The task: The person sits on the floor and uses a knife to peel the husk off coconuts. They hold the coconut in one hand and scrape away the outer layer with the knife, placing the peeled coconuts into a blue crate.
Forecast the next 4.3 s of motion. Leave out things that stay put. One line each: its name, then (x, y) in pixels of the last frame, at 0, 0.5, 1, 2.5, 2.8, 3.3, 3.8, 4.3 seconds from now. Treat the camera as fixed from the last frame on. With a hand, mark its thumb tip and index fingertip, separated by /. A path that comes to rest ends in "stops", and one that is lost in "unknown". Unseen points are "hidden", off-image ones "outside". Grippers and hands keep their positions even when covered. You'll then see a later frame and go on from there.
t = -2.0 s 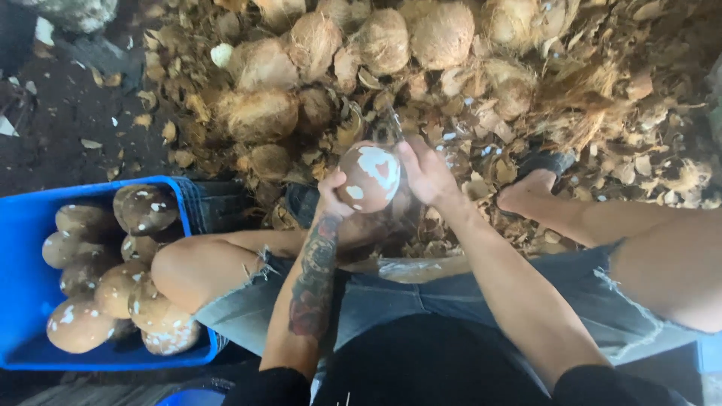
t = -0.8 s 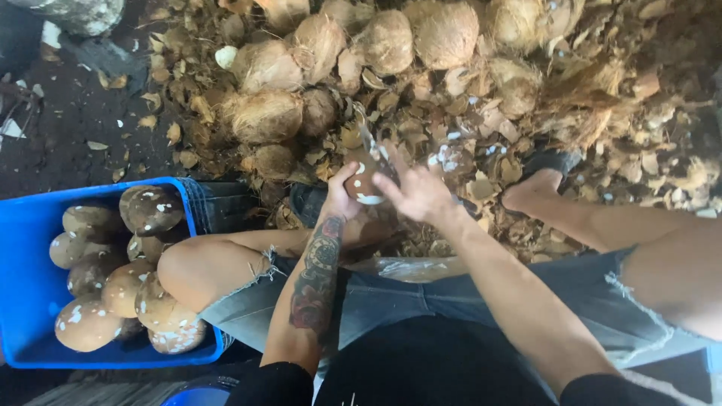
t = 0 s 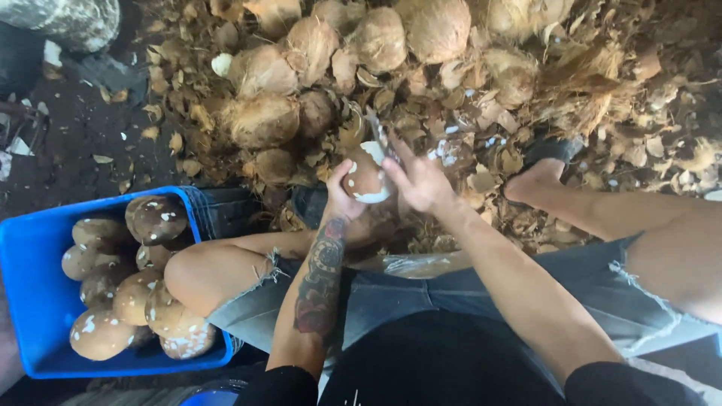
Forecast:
brown and white shelled coconut: (369, 174) (366, 173) (382, 189) (359, 167) (362, 169) stops
left hand: (347, 155)/(366, 155) (345, 155)/(367, 151) (364, 167)/(379, 171) (359, 178)/(354, 135) (368, 182)/(361, 139) (366, 182)/(358, 139) (345, 163)/(351, 134) (341, 150)/(356, 140)
right hand: (382, 175)/(389, 154) (388, 183)/(390, 146) (398, 164)/(399, 165) (396, 154)/(398, 182) (389, 141)/(378, 156) (390, 153)/(389, 175) (380, 170)/(384, 147) (376, 150)/(382, 128)

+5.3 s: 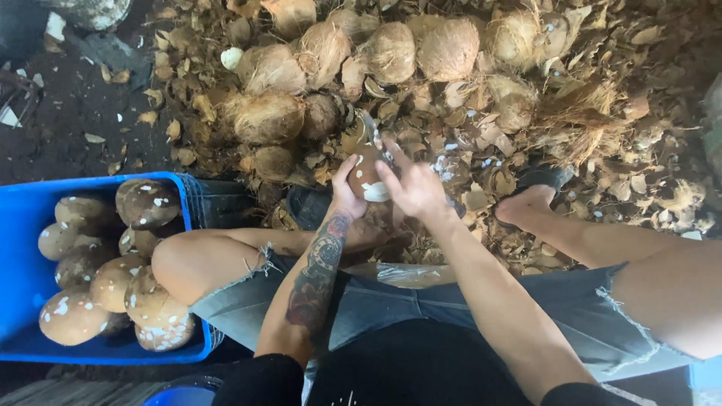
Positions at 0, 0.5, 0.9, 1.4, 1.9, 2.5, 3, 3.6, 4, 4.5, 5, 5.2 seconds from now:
brown and white shelled coconut: (371, 175) (376, 179) (362, 160) (358, 164) (349, 173) (324, 140) (114, 184) (113, 238) (97, 200) stops
curved machete knife: (376, 140) (397, 132) (442, 202) (427, 205) (447, 160) (433, 148) stops
left hand: (354, 152)/(370, 155) (352, 155)/(373, 160) (323, 136)/(370, 134) (319, 143)/(351, 142) (313, 158)/(340, 156) (283, 136)/(309, 122) outside/(32, 217) outside/(65, 257) (3, 312)/(66, 256) outside/(58, 240) (142, 102)/(178, 92) (271, 72)/(280, 73)
right hand: (376, 168)/(384, 148) (397, 170)/(397, 138) (438, 148)/(437, 166) (422, 174)/(431, 175) (426, 177)/(428, 157) (307, 162)/(318, 112) (65, 198)/(70, 179) (66, 253)/(84, 214) (104, 214)/(91, 194) (89, 206)/(101, 194) (335, 18)/outside (454, 16)/outside

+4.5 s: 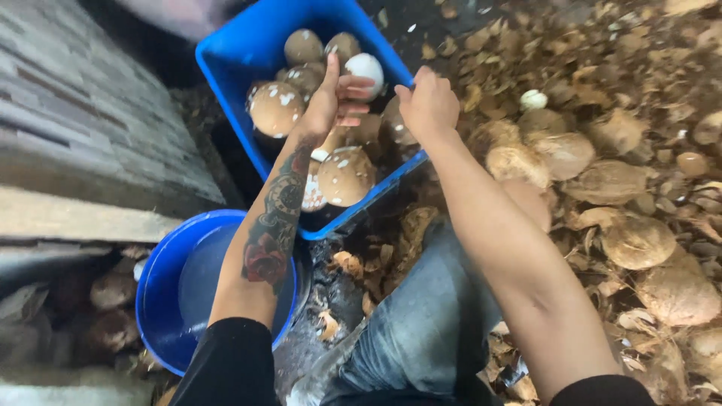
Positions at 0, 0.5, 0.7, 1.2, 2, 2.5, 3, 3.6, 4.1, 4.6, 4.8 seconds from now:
fibrous tan coconut: hidden hidden hidden outside (693, 381) (650, 359) outside (622, 326) (640, 335) (660, 343) (716, 362)
tuft of husk fibre: hidden hidden hidden hidden hidden hidden hidden (685, 349) outside outside outside
left hand: (330, 59)/(376, 84) (588, 117)/(580, 123) (620, 177)/(606, 176) (659, 269)/(650, 266) (646, 274)/(634, 270) (636, 272)/(624, 268) (680, 319)/(684, 289) (626, 330)/(640, 307) (637, 353)/(656, 317) (636, 352)/(682, 334) (713, 361)/outside
right hand: (402, 85)/(415, 88) (694, 202)/(713, 181) outside (720, 358)/outside (681, 365)/(708, 370) (619, 348)/(668, 361) (706, 366)/outside (646, 322)/(677, 319) outside/(711, 348) outside outside

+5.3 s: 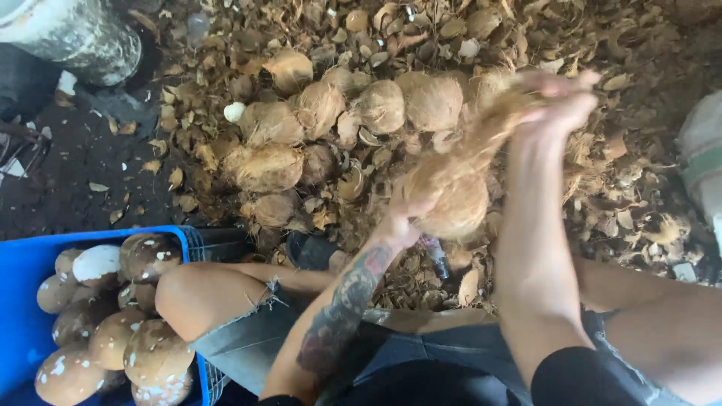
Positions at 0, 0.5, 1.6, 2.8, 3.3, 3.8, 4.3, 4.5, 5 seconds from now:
curved machete knife: (434, 254) (434, 254) (430, 215) (408, 251) (418, 254) (391, 239) (437, 265) (425, 239) (422, 251)
fibrous tan coconut: (448, 200) (412, 211) (351, 196) (355, 216) (356, 213) (349, 211) (346, 209) stops
tuft of husk fibre: (496, 126) (569, 136) (561, 161) stops
left hand: (427, 210)/(432, 158) (425, 204)/(416, 180) (318, 181)/(351, 172) (338, 190)/(356, 191) (338, 192)/(353, 191) (323, 191)/(348, 188) (323, 191)/(346, 187) (309, 187)/(340, 179) (316, 189)/(336, 186)
right hand: (577, 86)/(590, 76) (684, 98)/(670, 98) (418, 245)/(436, 227) (408, 296)/(409, 299) (411, 279)/(416, 287) (405, 282)/(407, 268) (444, 301)/(457, 290) (425, 279)/(427, 281) (420, 284)/(426, 294)

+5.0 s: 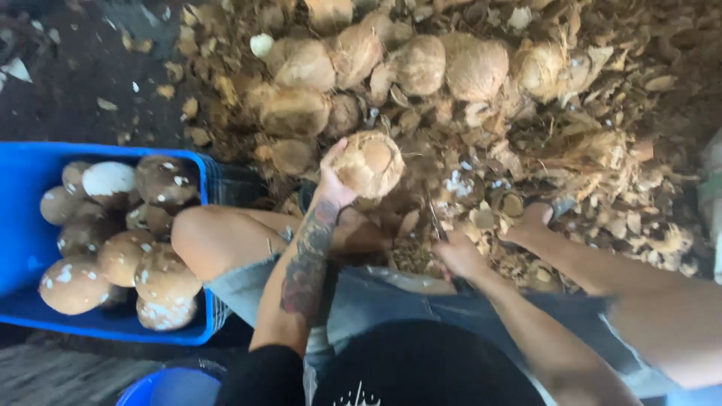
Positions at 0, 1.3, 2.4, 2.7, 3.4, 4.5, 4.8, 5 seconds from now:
curved machete knife: (437, 220) (442, 204) (415, 200) (530, 222) (412, 201) (544, 290) (430, 208) (558, 230)
left hand: (346, 137)/(365, 140) (343, 132)/(365, 133) (361, 149)/(372, 147) (362, 141)/(372, 145) (363, 146)/(375, 151) (360, 148)/(377, 156) (347, 145)/(366, 144) (357, 143)/(373, 146)
right hand: (432, 250)/(436, 261) (434, 237)/(437, 253) (426, 249)/(431, 252) (435, 251)/(435, 259) (424, 244)/(428, 242) (424, 239)/(426, 237) (435, 249)/(439, 259) (423, 246)/(421, 248)

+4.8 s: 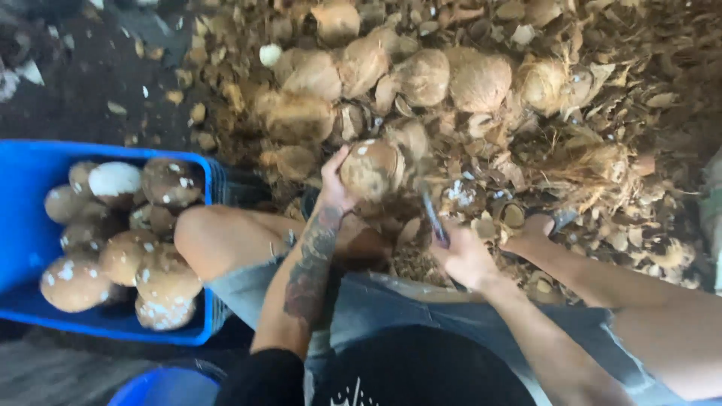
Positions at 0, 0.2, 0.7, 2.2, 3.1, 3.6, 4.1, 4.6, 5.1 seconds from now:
curved machete knife: (430, 209) (558, 230) (505, 185) (439, 242) (581, 249) (518, 174) (454, 193) (425, 207) (425, 215)
left hand: (348, 146)/(366, 145) (358, 143)/(374, 147) (348, 140)/(370, 143) (362, 147)/(372, 140) (361, 148)/(372, 150) (362, 148)/(378, 155) (354, 143)/(371, 146) (342, 145)/(365, 144) (341, 135)/(372, 136)
right hand: (435, 249)/(439, 259) (423, 246)/(421, 247) (439, 229)/(438, 230) (427, 248)/(430, 255) (430, 234)/(436, 237) (441, 230)/(441, 239) (440, 241)/(441, 242) (431, 251)/(437, 254) (425, 254)/(426, 260)

